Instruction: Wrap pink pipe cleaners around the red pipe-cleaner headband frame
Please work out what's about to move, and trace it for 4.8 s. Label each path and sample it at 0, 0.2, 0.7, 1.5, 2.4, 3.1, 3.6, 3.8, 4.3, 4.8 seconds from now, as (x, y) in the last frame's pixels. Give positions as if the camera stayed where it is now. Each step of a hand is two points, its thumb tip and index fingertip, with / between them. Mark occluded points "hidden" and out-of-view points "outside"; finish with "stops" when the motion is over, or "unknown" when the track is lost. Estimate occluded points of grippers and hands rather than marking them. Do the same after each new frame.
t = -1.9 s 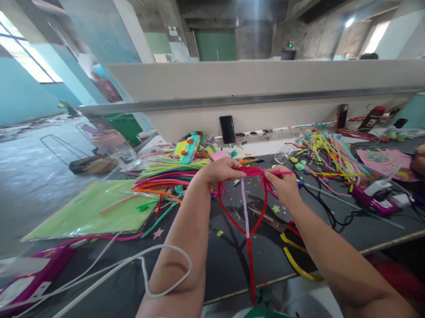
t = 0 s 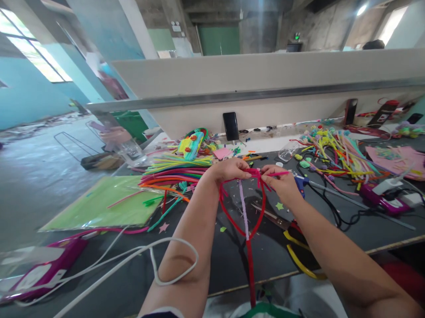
pink pipe cleaner: (263, 175) (264, 175) (262, 175) (267, 173) (266, 174) (265, 174) (263, 174) (261, 171) (259, 172) (256, 181)
left hand: (253, 178)/(250, 180) (254, 179)/(250, 181) (255, 173)/(252, 178) (262, 177)/(261, 177) (262, 176)/(261, 179) (260, 178)/(262, 177) (260, 178)/(262, 178) (259, 175)/(257, 176) stops

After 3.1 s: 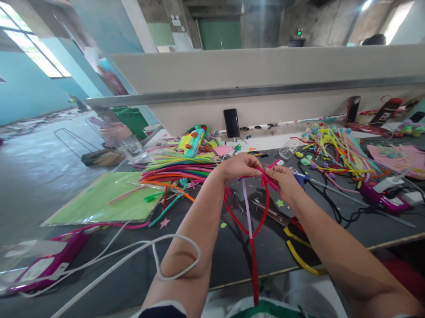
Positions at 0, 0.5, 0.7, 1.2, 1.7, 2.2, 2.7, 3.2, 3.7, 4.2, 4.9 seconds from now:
pink pipe cleaner: (266, 170) (264, 171) (262, 168) (260, 169) (257, 178) (258, 180) (263, 177) (267, 172) (264, 170) (261, 175) (254, 180)
right hand: (265, 169)/(270, 176) (262, 170)/(266, 178) (267, 166)/(269, 171) (261, 175)/(258, 173) (259, 177)/(260, 178) (257, 182)/(257, 179) (260, 177)/(259, 178) (262, 172)/(262, 176) (278, 160)/(277, 157) (261, 174)/(263, 179) (263, 183)/(260, 182)

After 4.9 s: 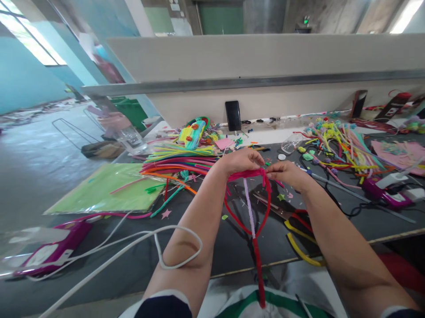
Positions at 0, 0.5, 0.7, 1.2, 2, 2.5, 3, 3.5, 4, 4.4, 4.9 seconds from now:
red pipe-cleaner frame with lilac center rib: (250, 212) (263, 195) (263, 176) (236, 186) (244, 195) (245, 195) (246, 195) (251, 196) (251, 198) stops
pink pipe cleaner: (256, 173) (264, 153) (253, 134) (228, 148) (246, 162) (248, 159) (237, 160) (242, 163) (242, 165) (243, 156) (241, 160)
left hand: (258, 168)/(265, 166) (259, 133)/(267, 118) (263, 159)/(270, 154) (252, 157)/(249, 161) (259, 169)/(256, 177) (259, 165)/(255, 171) (258, 167)/(259, 170) (261, 166)/(261, 171) (264, 168)/(264, 173) (236, 157)/(236, 154) (235, 164)/(236, 167)
right hand: (266, 177)/(262, 176) (281, 158)/(278, 162) (287, 152)/(282, 155) (262, 165)/(259, 167) (262, 173)/(269, 179) (260, 175)/(263, 179) (260, 174)/(261, 177) (260, 173)/(262, 173) (261, 174)/(262, 177) (264, 172)/(265, 174) (265, 171)/(266, 173)

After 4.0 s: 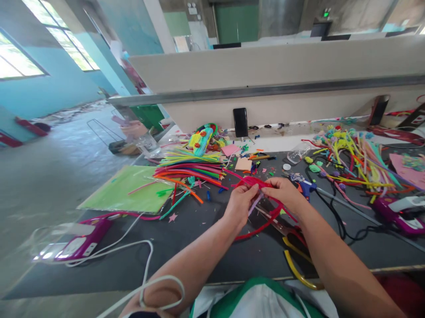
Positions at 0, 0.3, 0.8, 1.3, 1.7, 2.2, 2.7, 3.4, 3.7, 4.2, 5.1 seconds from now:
red pipe-cleaner frame with lilac center rib: (249, 214) (247, 217) (249, 215) (247, 215) (246, 218) (246, 219) (244, 217) (243, 218) (243, 218) (244, 222) (245, 223)
pink pipe cleaner: (242, 179) (244, 172) (242, 174) (243, 181) (236, 184) (238, 185) (236, 183) (236, 183) (236, 183) (235, 188) (239, 180)
left hand: (263, 185)/(263, 189) (235, 175)/(236, 170) (235, 179)/(237, 181) (250, 202)/(252, 200) (236, 179)/(238, 182) (244, 188)/(240, 189) (246, 187)/(248, 184) (254, 185)/(254, 184) (248, 184)/(249, 183) (233, 187)/(239, 189) (240, 181)/(240, 176)

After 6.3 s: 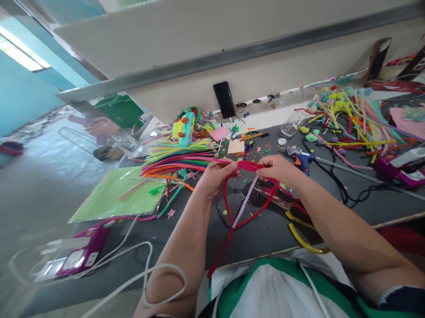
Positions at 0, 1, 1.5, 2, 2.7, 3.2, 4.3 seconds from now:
red pipe-cleaner frame with lilac center rib: (244, 206) (249, 210) (247, 210) (248, 210) (252, 216) stops
pink pipe cleaner: (232, 163) (240, 167) (240, 167) (240, 168) (242, 172) (242, 175) (241, 175)
left hand: (238, 164)/(238, 167) (247, 169)/(244, 174) (246, 168)/(242, 171) (247, 168)/(244, 173) (249, 173)/(246, 177) (247, 178)/(246, 179) (247, 178)/(244, 179)
right hand: (256, 173)/(258, 175) (261, 178)/(261, 179) (262, 178)/(259, 179) (256, 174)/(257, 179) (255, 176)/(254, 177) (249, 172)/(250, 175) (247, 178)/(250, 177)

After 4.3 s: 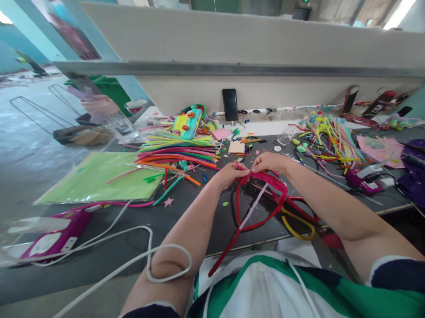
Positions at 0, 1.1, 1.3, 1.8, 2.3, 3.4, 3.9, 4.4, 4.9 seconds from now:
red pipe-cleaner frame with lilac center rib: (252, 208) (252, 209) (253, 209) (254, 210) (257, 214) (260, 217) (260, 218) (263, 215) (262, 213)
pink pipe cleaner: (246, 170) (247, 170) (249, 170) (248, 170) (250, 178) (253, 180) (256, 181) (251, 182) (251, 181)
left hand: (252, 172)/(248, 174) (251, 172)/(248, 173) (252, 173)/(248, 172) (250, 172)/(249, 170) (254, 176)/(248, 175) (256, 180)/(250, 177) (251, 181)/(250, 178) (257, 184)/(259, 174) (264, 185)/(260, 180)

